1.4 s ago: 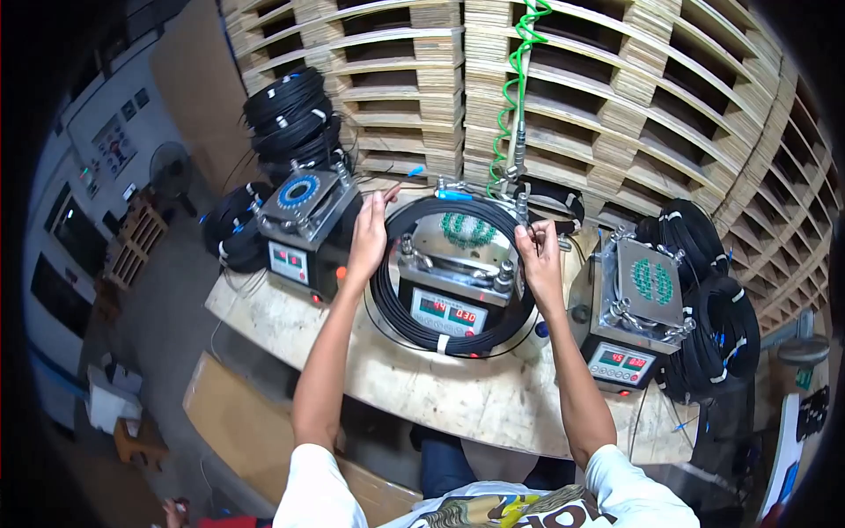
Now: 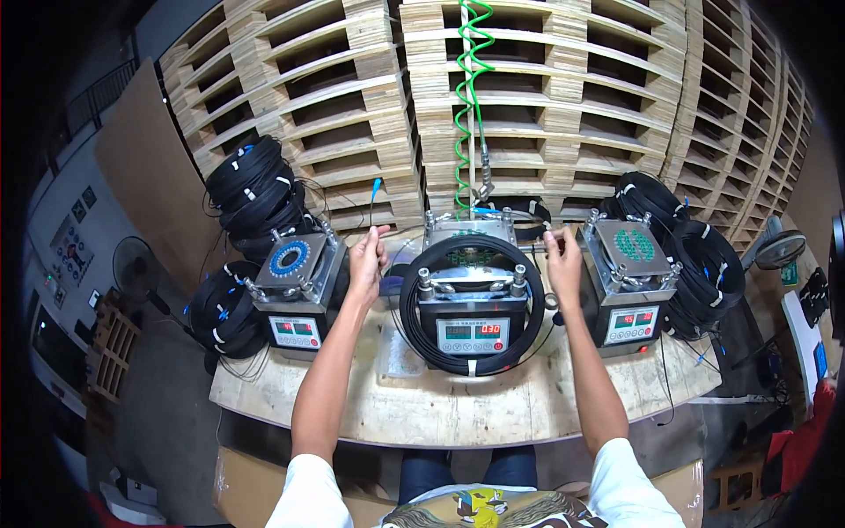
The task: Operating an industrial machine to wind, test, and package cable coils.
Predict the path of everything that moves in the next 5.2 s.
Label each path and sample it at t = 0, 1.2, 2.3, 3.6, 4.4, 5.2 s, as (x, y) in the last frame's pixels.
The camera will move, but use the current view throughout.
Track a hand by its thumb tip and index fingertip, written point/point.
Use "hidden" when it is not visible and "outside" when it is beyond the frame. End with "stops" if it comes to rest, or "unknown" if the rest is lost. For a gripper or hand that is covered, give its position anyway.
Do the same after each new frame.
left hand: (375, 230)/(389, 230) (448, 208)/(454, 206) (456, 226)/(454, 220) (450, 226)/(448, 221) stops
right hand: (549, 233)/(550, 240) (504, 221)/(502, 216) (482, 232)/(477, 228) (489, 230)/(489, 227) (488, 223)/(485, 221) (488, 228)/(489, 228)

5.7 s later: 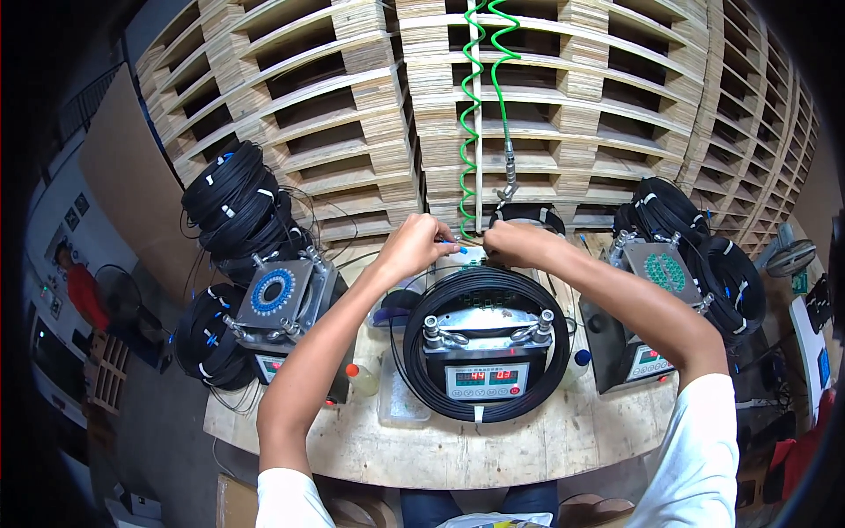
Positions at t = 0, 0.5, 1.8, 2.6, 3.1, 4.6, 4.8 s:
left hand: (456, 249)/(451, 241) (459, 254)/(454, 245) (470, 251)/(478, 246) (471, 260)/(468, 248) (482, 251)/(478, 236) (485, 236)/(482, 243) (477, 235)/(475, 244)
right hand: (495, 263)/(493, 255) (493, 262)/(492, 253) (503, 262)/(499, 252) (500, 261)/(495, 251) (493, 223)/(495, 226) (525, 227)/(527, 235) (525, 222)/(519, 219)

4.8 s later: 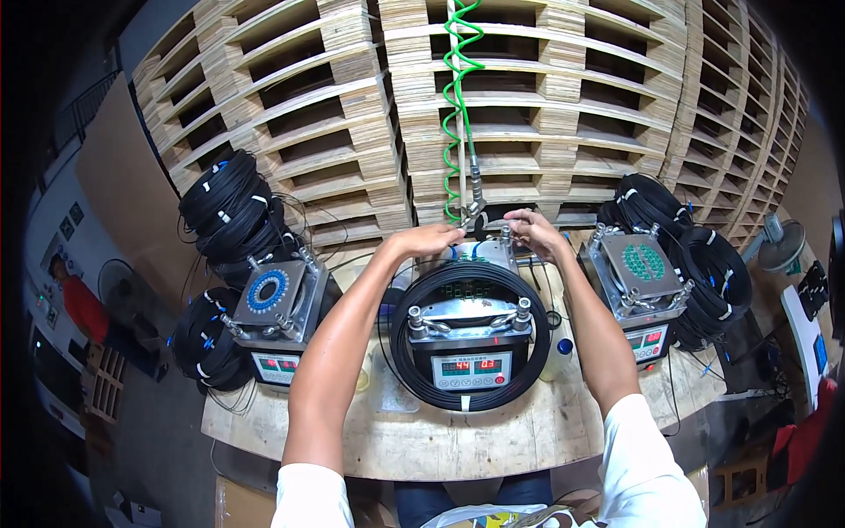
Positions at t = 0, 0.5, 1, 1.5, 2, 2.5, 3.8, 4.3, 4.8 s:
left hand: (463, 232)/(462, 242) (468, 232)/(465, 242) (436, 203)/(446, 228) (413, 218)/(419, 230) (415, 219)/(423, 233) (419, 222)/(412, 247) (429, 348)/(425, 340) (409, 332)/(405, 322) (407, 326)/(400, 318)
right hand: (510, 221)/(504, 218) (513, 224)/(509, 214) (537, 202)/(542, 194) (503, 250)/(499, 250) stops

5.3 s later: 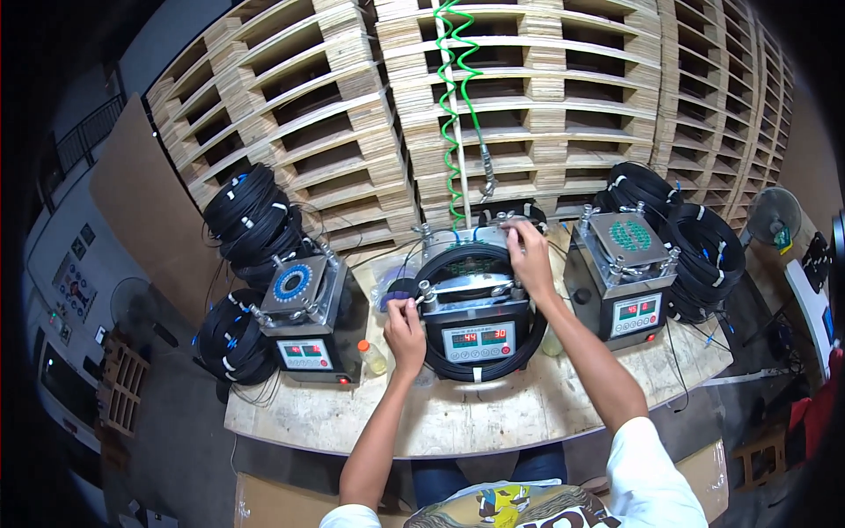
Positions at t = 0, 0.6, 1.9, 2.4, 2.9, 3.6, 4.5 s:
left hand: (411, 302)/(409, 308) (408, 305)/(407, 310) (408, 306)/(407, 310) (408, 305)/(407, 310) (409, 305)/(408, 308) (409, 303)/(409, 308) (393, 319)/(389, 310)
right hand: (511, 232)/(506, 226) (494, 314)/(503, 295) (540, 285)/(542, 281) (530, 293)/(538, 289) (532, 290)/(541, 295) (504, 349)/(506, 333) (541, 318)/(558, 297)

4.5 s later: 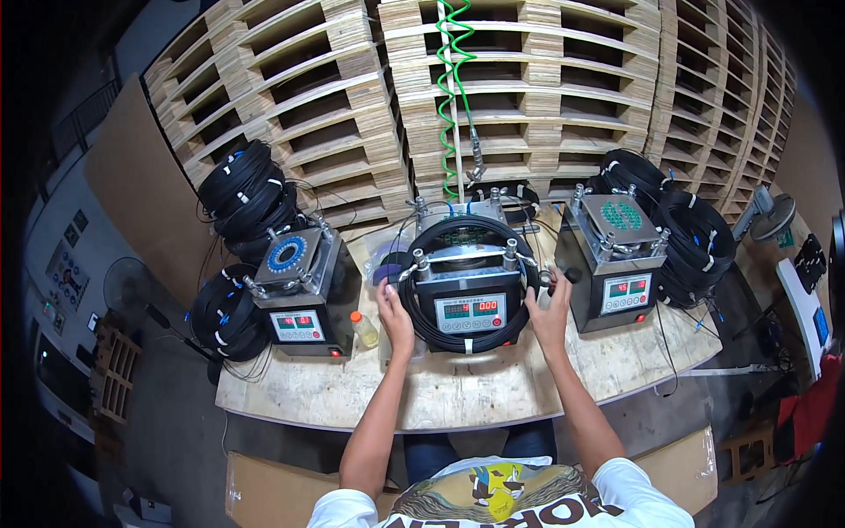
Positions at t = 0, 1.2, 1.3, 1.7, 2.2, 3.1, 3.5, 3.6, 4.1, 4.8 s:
left hand: (387, 289)/(384, 280) (391, 284)/(393, 279) (391, 283)/(387, 280) (409, 277)/(399, 280) (390, 200)/(393, 215) (406, 214)/(412, 221) (427, 225)/(434, 221) (418, 220)/(428, 223) (411, 217)/(412, 223) (417, 198)/(415, 216)
right hand: (533, 290)/(550, 270) (527, 281)/(547, 253) (534, 278)/(551, 251) (528, 261)/(532, 261) (530, 194)/(525, 197) (516, 195)/(513, 191) (506, 210)/(505, 197) (505, 208)/(504, 200) (498, 209)/(498, 210) (503, 210)/(507, 205)

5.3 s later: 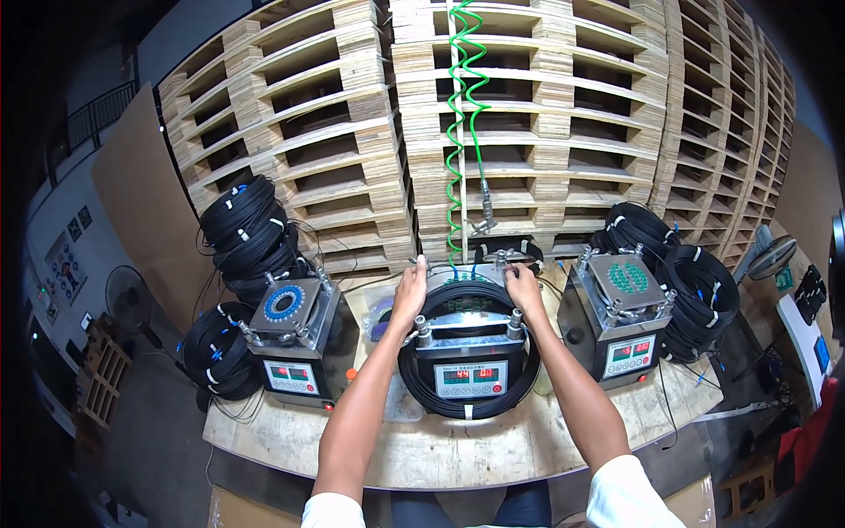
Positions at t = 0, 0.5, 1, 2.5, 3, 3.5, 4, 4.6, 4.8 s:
left hand: (421, 258)/(419, 273) (420, 259)/(419, 276) (418, 260)/(416, 269) (422, 268)/(416, 267) (427, 284)/(421, 282) (427, 268)/(412, 269) (423, 291)/(423, 274) stops

